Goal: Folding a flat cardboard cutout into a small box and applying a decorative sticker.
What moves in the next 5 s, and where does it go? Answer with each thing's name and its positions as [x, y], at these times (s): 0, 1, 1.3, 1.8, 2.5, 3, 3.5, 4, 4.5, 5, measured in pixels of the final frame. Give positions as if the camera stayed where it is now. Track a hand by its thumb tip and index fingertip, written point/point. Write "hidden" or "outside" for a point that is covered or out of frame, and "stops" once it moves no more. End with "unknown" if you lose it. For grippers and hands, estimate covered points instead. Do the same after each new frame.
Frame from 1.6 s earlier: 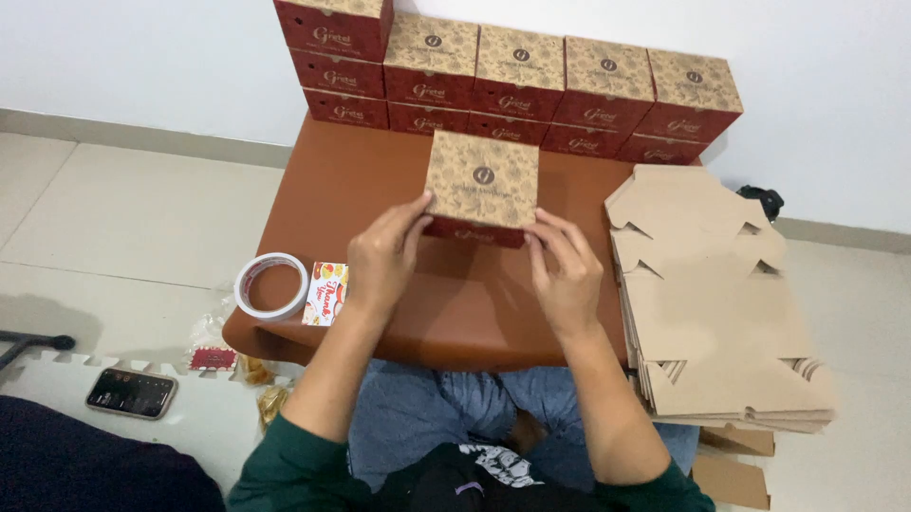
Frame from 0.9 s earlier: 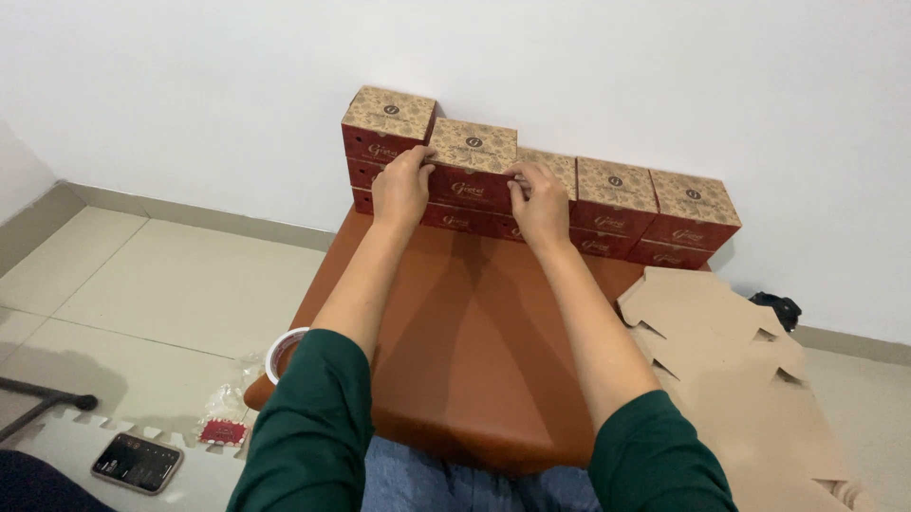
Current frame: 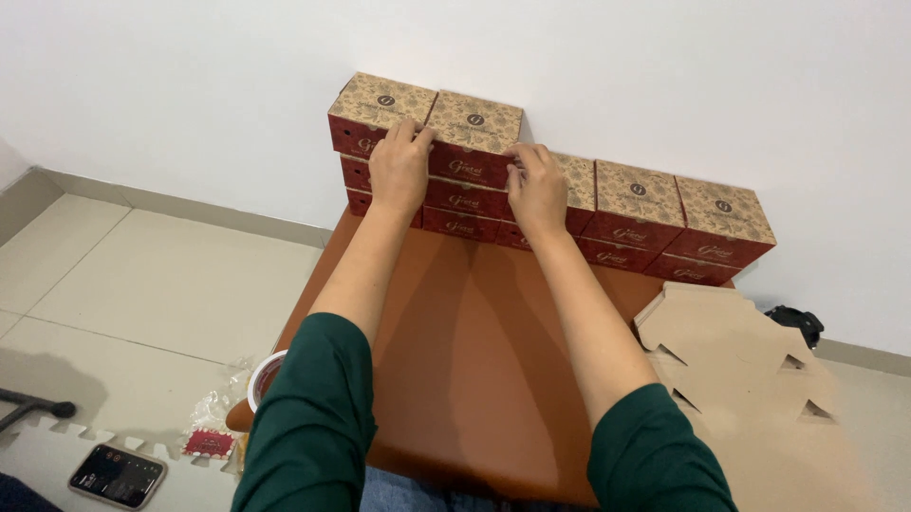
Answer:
assembled red and tan box: [473, 138] [463, 158] stops
cardboard box cutout with red print: [747, 398] [747, 398] [747, 398] [747, 398] [727, 429] [731, 419] [659, 400] [514, 381] [517, 371] [520, 373]
left hand: [428, 148]/[430, 136] [544, 488]/[552, 444] [547, 484]/[567, 458] outside outside outside outside outside/[472, 507] [461, 456]/[452, 423] [453, 461]/[459, 410]
right hand: [513, 167]/[507, 157] outside/[582, 461] outside/[599, 481] outside outside outside outside outside [553, 483]/[551, 445] [453, 509]/[487, 439]

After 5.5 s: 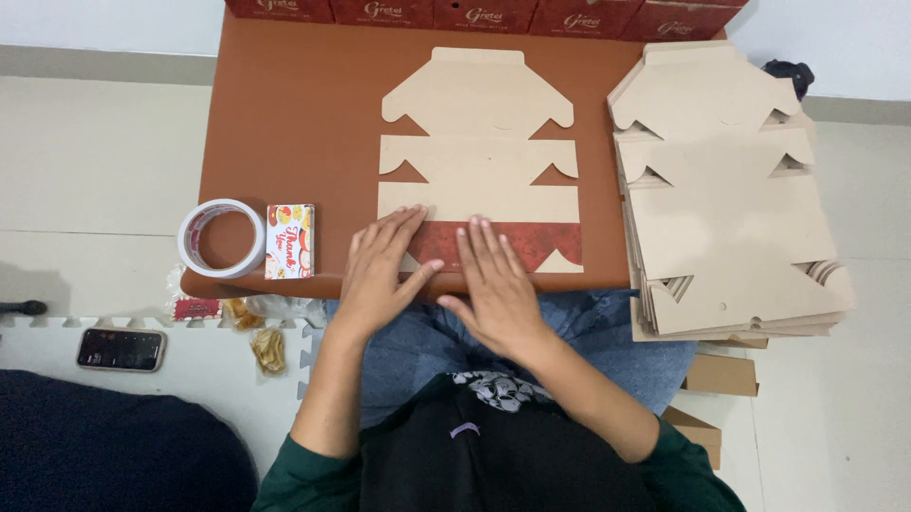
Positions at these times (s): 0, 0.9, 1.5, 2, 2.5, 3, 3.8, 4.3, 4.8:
cardboard box cutout with red print: [478, 168] [494, 209] [486, 191] [483, 189] [487, 192] [492, 188] [500, 196] [516, 190] [459, 193]
left hand: [442, 267]/[428, 212] [391, 295]/[418, 282] [410, 201]/[386, 177] [389, 198]/[391, 189] [397, 208]/[389, 201] [431, 212]/[420, 182] [513, 202]/[469, 147] [415, 194]/[402, 135] [406, 219]/[411, 159]
right hand: [440, 302]/[460, 233] [598, 295]/[577, 285] [562, 211]/[596, 165] [447, 226]/[460, 172] [428, 230]/[423, 179] [531, 227]/[557, 192] [556, 238]/[582, 229] [632, 201]/[641, 184] [460, 259]/[470, 192]

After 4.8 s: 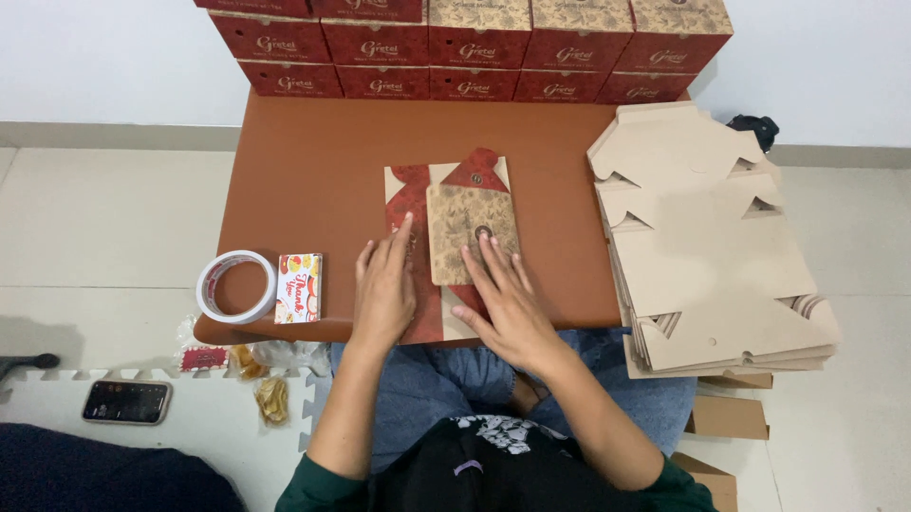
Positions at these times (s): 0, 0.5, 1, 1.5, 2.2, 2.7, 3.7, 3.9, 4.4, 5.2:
cardboard box cutout with red print: [453, 246] [447, 252] [451, 250] [451, 249] [469, 222] [469, 192] [473, 224] stops
left hand: [405, 270]/[409, 216] [441, 279]/[440, 238] [442, 277]/[433, 234] [425, 264]/[397, 217] [437, 285]/[424, 235] [479, 296]/[477, 247] [467, 329]/[478, 325] [472, 333]/[483, 315] [484, 344]/[475, 299] [486, 334]/[489, 311]
right hand: [454, 305]/[462, 245] [451, 244]/[467, 203] [441, 204]/[460, 163] [451, 327]/[464, 277] [573, 189]/[565, 170] [530, 122]/[523, 109] [564, 327]/[550, 322] [564, 331]/[552, 320] [507, 359]/[511, 321] [492, 358]/[497, 314]

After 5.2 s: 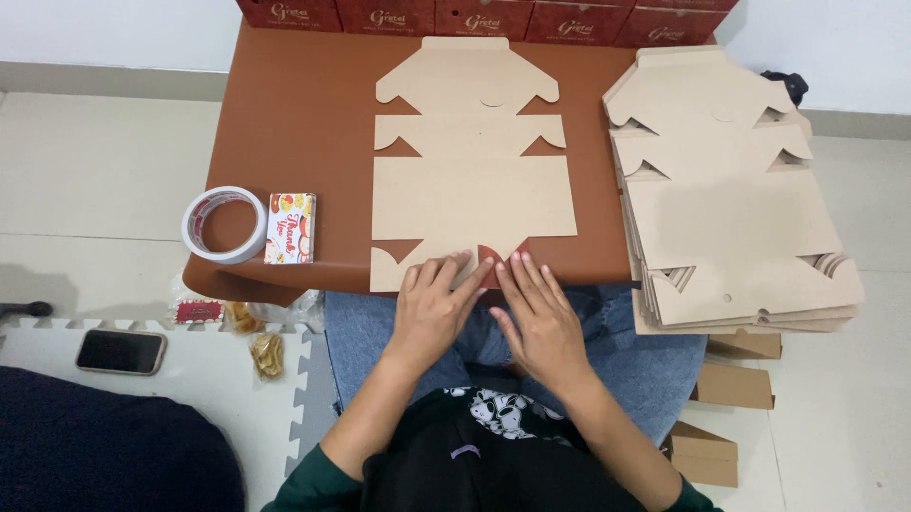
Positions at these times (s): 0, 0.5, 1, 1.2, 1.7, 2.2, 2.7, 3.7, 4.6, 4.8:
left hand: [485, 286]/[489, 262] [377, 278]/[374, 242] [453, 293]/[450, 257] [453, 268]/[452, 245] [457, 266]/[470, 233] [446, 274]/[482, 252] [445, 276]/[485, 252] [438, 258]/[369, 220] [378, 150]/[384, 126] [411, 184]/[405, 138]
right hand: [491, 310]/[497, 265] [509, 289]/[491, 268] [510, 287]/[497, 268] [520, 283]/[504, 264] [515, 270]/[561, 227] [512, 267]/[507, 226] [500, 193]/[504, 164] [468, 277]/[489, 213] stops

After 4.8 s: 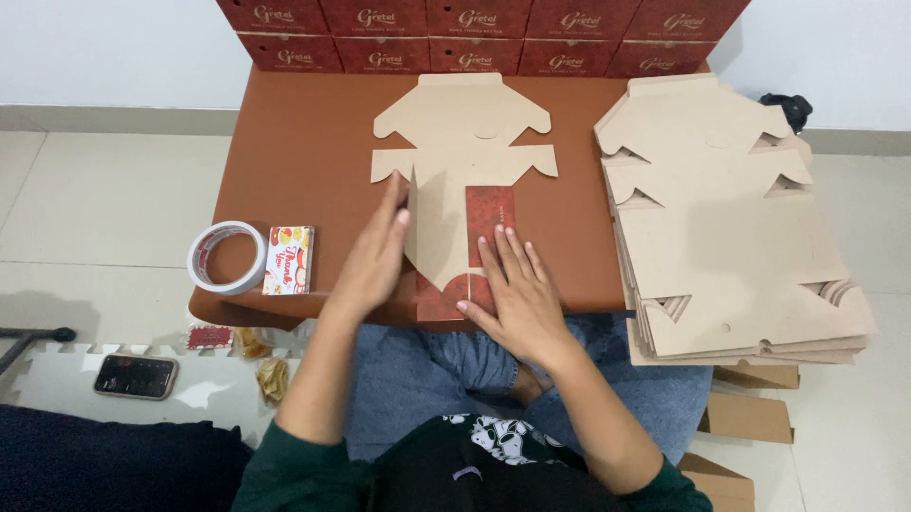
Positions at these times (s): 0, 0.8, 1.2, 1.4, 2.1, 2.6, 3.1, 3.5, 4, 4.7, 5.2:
left hand: [399, 218]/[395, 173] [449, 226]/[437, 189] [475, 242]/[472, 204] [476, 240]/[473, 204] [476, 243]/[473, 205] [446, 230]/[425, 174] [380, 177]/[382, 157] [372, 156]/[377, 153] [403, 143]/[388, 110] [433, 170]/[436, 152] [438, 176]/[434, 161]
right hand: [459, 307]/[482, 241] [473, 288]/[482, 242] [523, 211]/[545, 187] [534, 182]/[565, 167] [488, 185]/[490, 164] [454, 191]/[480, 156] [441, 212]/[474, 158] [441, 213]/[474, 158] [441, 215]/[475, 159] [444, 213]/[476, 161] [450, 224]/[475, 178]

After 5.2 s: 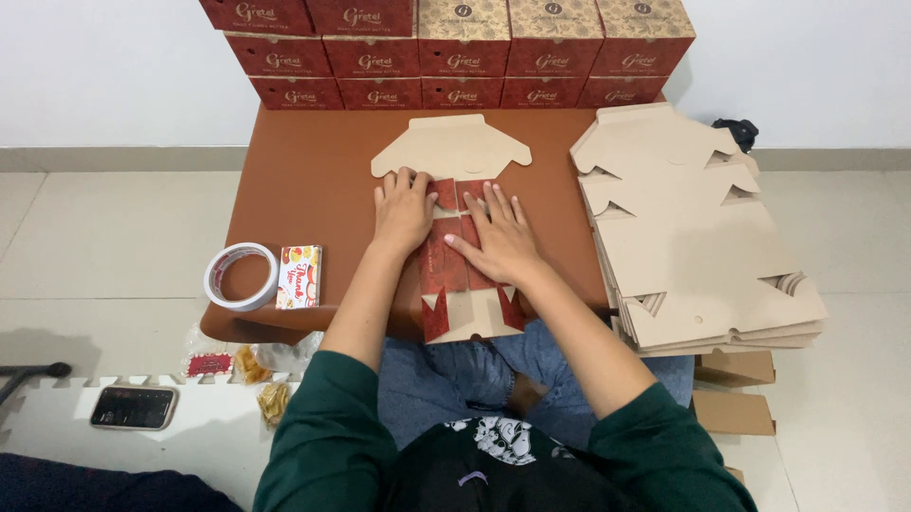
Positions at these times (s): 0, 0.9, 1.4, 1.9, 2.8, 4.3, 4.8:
cardboard box cutout with red print: [460, 228] [460, 252] [463, 242] [465, 241] [451, 214] [433, 206] [465, 213]
left hand: [434, 198]/[429, 184] [431, 217]/[414, 151] [436, 208]/[433, 168] [434, 185]/[426, 154] [391, 199]/[354, 182] [473, 239]/[481, 242] [462, 264]/[472, 272]
right hand: [447, 238]/[468, 198] [472, 230]/[517, 144] [462, 198]/[478, 175] [480, 166]/[479, 148] [554, 189]/[561, 167] [519, 249]/[512, 252] [585, 241]/[566, 233]

